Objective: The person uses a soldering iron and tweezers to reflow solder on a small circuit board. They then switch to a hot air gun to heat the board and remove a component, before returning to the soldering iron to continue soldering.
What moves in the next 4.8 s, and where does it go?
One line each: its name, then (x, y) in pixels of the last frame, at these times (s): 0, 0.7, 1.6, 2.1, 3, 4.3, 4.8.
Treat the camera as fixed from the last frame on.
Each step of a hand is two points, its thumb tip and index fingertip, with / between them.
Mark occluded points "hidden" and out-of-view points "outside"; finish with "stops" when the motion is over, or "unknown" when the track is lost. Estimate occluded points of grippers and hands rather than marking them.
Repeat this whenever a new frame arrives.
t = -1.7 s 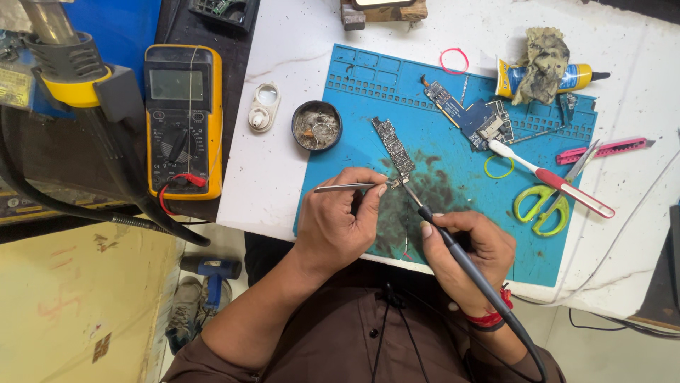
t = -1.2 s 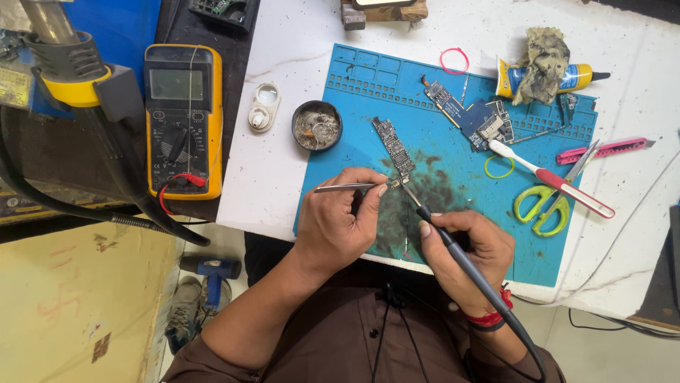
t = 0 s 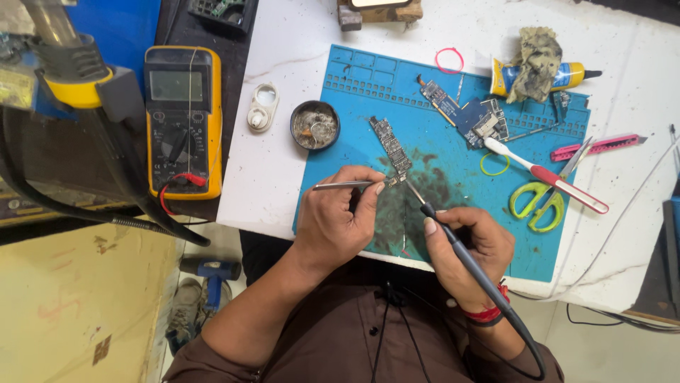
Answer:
soldering iron: (460, 249) (457, 243) (457, 242) (436, 221) (422, 207) stops
metal tweezers: (351, 185) (363, 191) (363, 191) (329, 185) (265, 149) (263, 144) (259, 145)
small narrow circuit board: (390, 147) (390, 147) (390, 147) (390, 147) (376, 166) stops
left hand: (377, 184)/(377, 179) (388, 186)/(387, 177) (389, 187)/(388, 178) (365, 183)/(362, 168) (299, 139)/(295, 129) stops
right hand: (432, 221)/(442, 215) (425, 211)/(435, 203) (427, 212)/(438, 201) (403, 200)/(429, 167) (397, 186)/(411, 156) stops

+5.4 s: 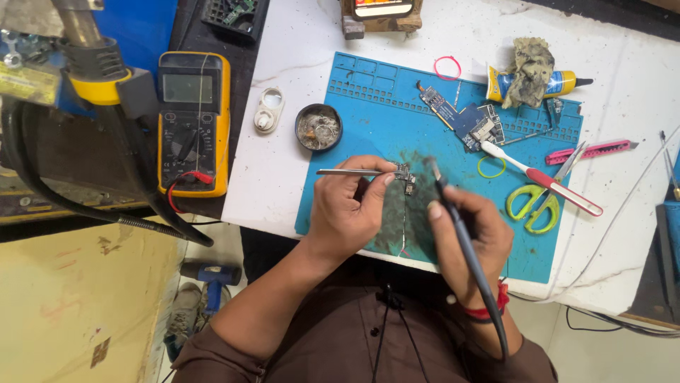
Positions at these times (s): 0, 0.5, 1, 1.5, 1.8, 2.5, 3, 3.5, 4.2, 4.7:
soldering iron: (464, 239) (459, 243) (459, 243) (457, 242) (457, 243) (459, 245) (458, 245) (448, 231) (436, 228) (446, 229)
metal tweezers: (358, 172) (370, 170) (368, 170) (367, 170) (367, 170) (367, 171) (367, 170) (358, 175) (338, 170) (349, 161)
small narrow circuit board: (395, 170) (395, 170) (395, 170) (395, 170) (395, 170) (395, 170) (395, 170) (395, 170) (382, 165) (396, 157)
left hand: (385, 174)/(386, 168) (395, 171)/(396, 165) (396, 170)/(396, 165) (393, 171)/(394, 165) (394, 172)/(393, 165) (394, 171)/(393, 166) (393, 171)/(392, 166) (387, 177)/(385, 171) (362, 176)/(366, 177) (375, 172)/(382, 167)
right hand: (439, 208)/(452, 192) (432, 215)/(444, 205) (431, 214)/(441, 204) (430, 214)/(440, 204) (429, 215)/(440, 205) (432, 215)/(441, 205) (431, 214)/(440, 205) (425, 206)/(443, 178) (417, 213)/(419, 181) (424, 214)/(432, 182)

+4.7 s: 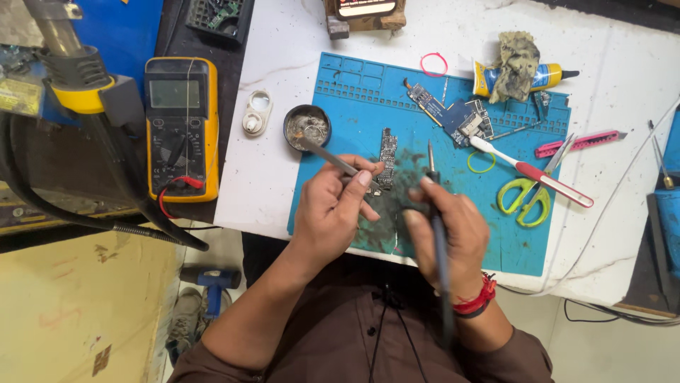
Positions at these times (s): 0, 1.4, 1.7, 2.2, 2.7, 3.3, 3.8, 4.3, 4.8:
soldering iron: (439, 229) (448, 248) stops
metal tweezers: (340, 164) (348, 190) stops
left hand: (366, 174)/(373, 169) (373, 189)/(374, 185) stops
right hand: (417, 214)/(423, 182) (416, 222)/(424, 216) stops

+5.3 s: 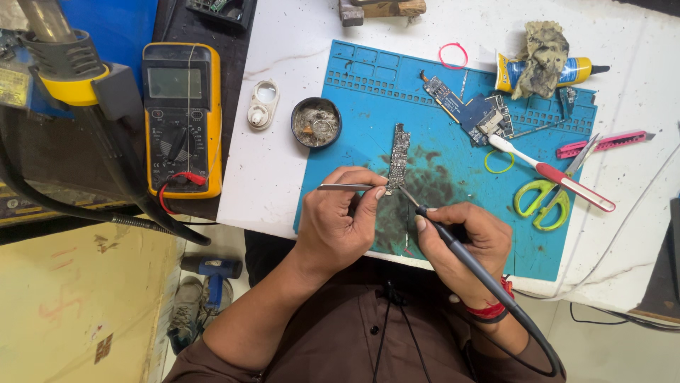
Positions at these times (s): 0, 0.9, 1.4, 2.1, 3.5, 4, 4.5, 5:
soldering iron: (458, 249) (470, 243) (420, 217) (458, 255) (446, 256) stops
metal tweezers: (353, 187) (351, 185) (307, 183) (340, 182) (348, 184) stops
small narrow circuit board: (398, 157) (398, 157) (391, 172) (415, 170) stops
left hand: (380, 187)/(381, 182) (379, 186)/(380, 182) (343, 179)/(342, 170) (370, 181)/(370, 176) stops
right hand: (423, 218)/(432, 214) (436, 206)/(439, 187) (411, 199)/(393, 165) (432, 230)/(435, 204) (414, 226)/(425, 220) stops

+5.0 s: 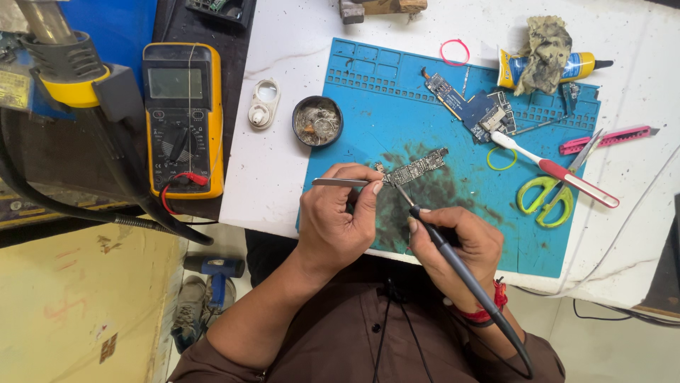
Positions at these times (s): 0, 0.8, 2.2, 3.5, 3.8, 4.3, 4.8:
soldering iron: (448, 254) (509, 124) (491, 213) (449, 254) stops
right hand: (414, 223)/(423, 214) (443, 115)/(496, 82) (462, 186)/(476, 163) (415, 224)/(427, 219) stops

